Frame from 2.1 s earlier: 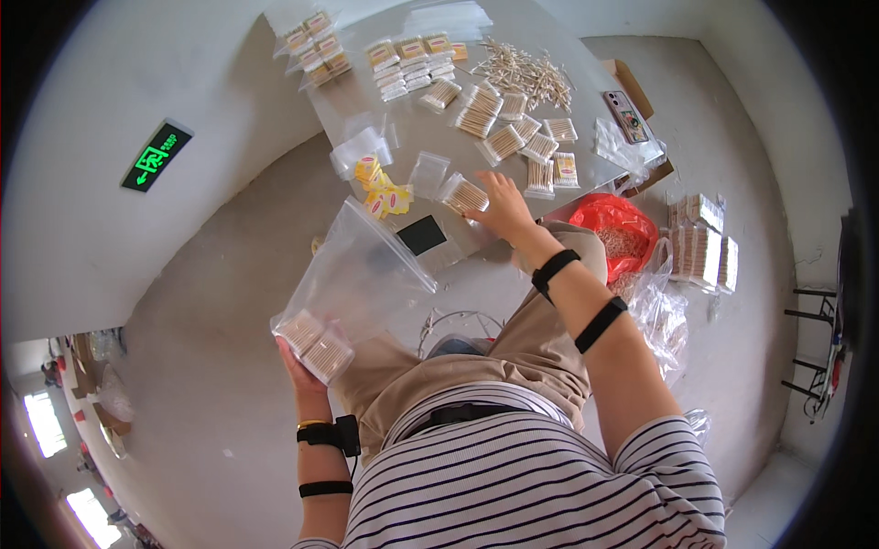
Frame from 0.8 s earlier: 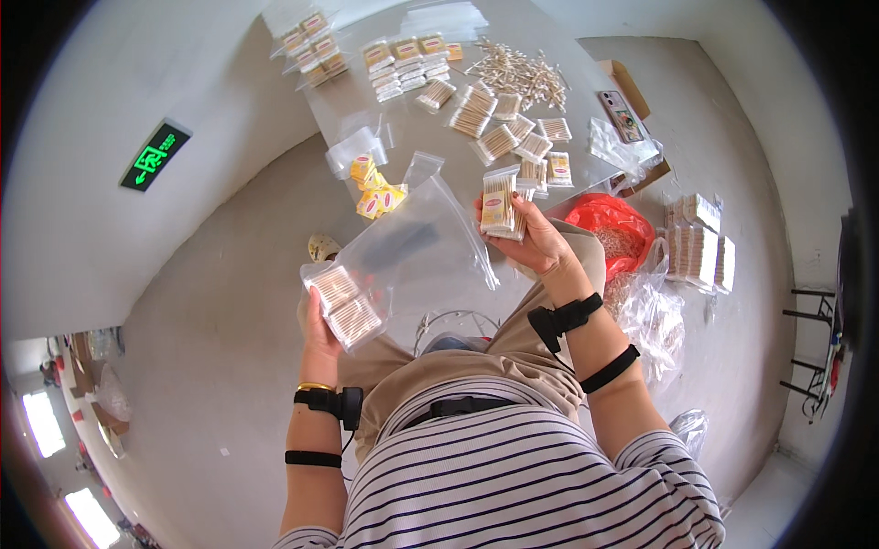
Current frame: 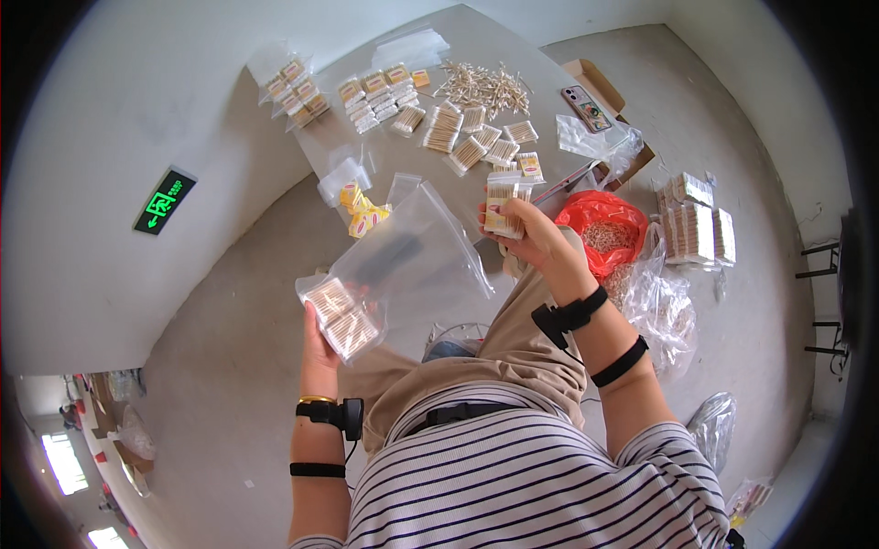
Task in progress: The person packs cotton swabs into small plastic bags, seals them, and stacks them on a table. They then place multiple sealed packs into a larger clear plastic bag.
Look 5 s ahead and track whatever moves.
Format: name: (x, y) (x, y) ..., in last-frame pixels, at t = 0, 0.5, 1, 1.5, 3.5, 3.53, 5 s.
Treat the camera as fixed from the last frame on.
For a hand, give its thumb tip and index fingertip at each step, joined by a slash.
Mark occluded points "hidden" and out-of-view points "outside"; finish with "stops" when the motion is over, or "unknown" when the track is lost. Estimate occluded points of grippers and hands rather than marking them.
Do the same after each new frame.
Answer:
large clear zip bag with swab packs: (393, 269) (370, 286) (366, 289) (366, 277) (417, 299) (418, 299) (426, 244)
stack of sealed cotton swab packs: (505, 206) (455, 208) (448, 196) (456, 226) (371, 301) (371, 301) (395, 248)
left hand: (301, 299)/(340, 282) (288, 326)/(325, 308) (285, 326)/(320, 310) (278, 315)/(311, 295) (328, 305)/(386, 282) (328, 307)/(387, 281) (394, 250)/(409, 252)
right hand: (498, 208)/(485, 195) (451, 212)/(445, 209) (447, 195)/(439, 191) (458, 226)/(444, 216) (392, 312)/(363, 284) (392, 310)/(364, 283) (420, 261)/(394, 234)

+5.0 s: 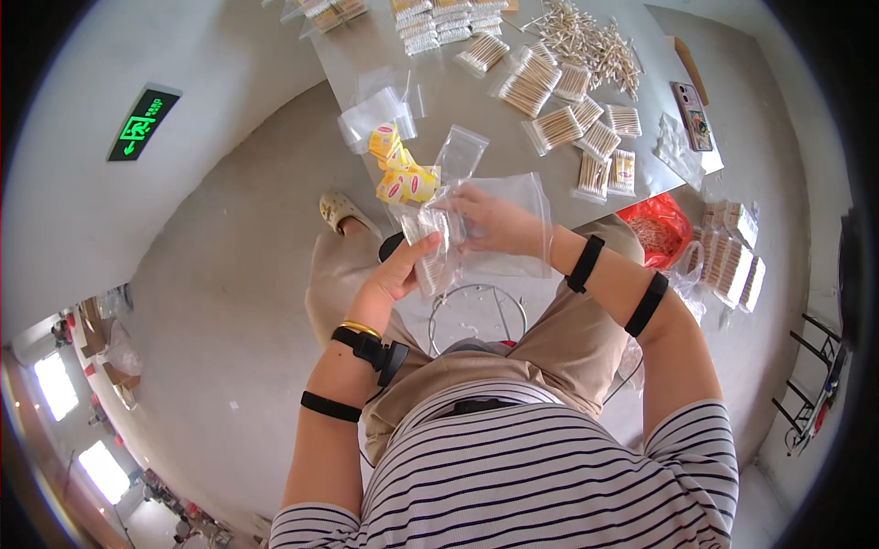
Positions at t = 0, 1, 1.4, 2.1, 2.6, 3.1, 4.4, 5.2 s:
large clear zip bag with swab packs: (475, 229) (470, 224) (471, 226) (473, 220) (476, 215) (469, 219) (472, 215) (486, 205)
stack of sealed cotton swab packs: (434, 228) (430, 221) (432, 221) (437, 216) (439, 208) (428, 214) (434, 211) (441, 207)
left hand: (435, 235)/(448, 227) (435, 225)/(402, 189) (426, 224)/(419, 192) (437, 219)/(418, 186) (438, 217)/(419, 181) (440, 224)/(400, 183) (457, 262)/(436, 199) (459, 258)/(439, 195)
right hand: (463, 249)/(436, 209) (452, 243)/(436, 204) (448, 242)/(433, 204) (482, 249)/(469, 189) (476, 224)/(455, 211) (454, 230)/(447, 202) (491, 232)/(469, 231) (549, 224)/(545, 221)

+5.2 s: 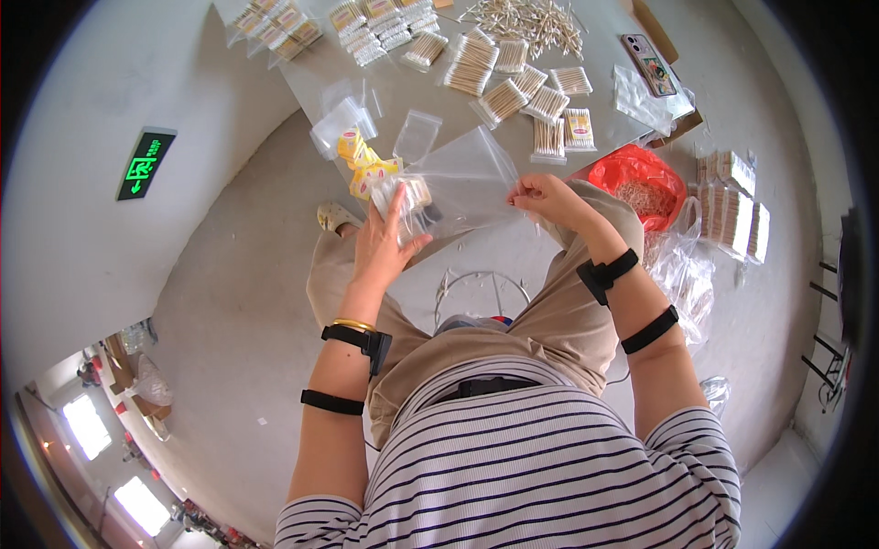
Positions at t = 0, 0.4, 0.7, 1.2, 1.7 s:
left hand: (431, 239)/(400, 183) (436, 238)/(403, 184) (434, 240)/(399, 189) (405, 228)/(366, 189) (400, 220)/(368, 183)
right hand: (514, 194)/(511, 192) (460, 195)/(447, 199) (443, 207)/(425, 199) (440, 219)/(423, 198) (443, 221)/(414, 200)

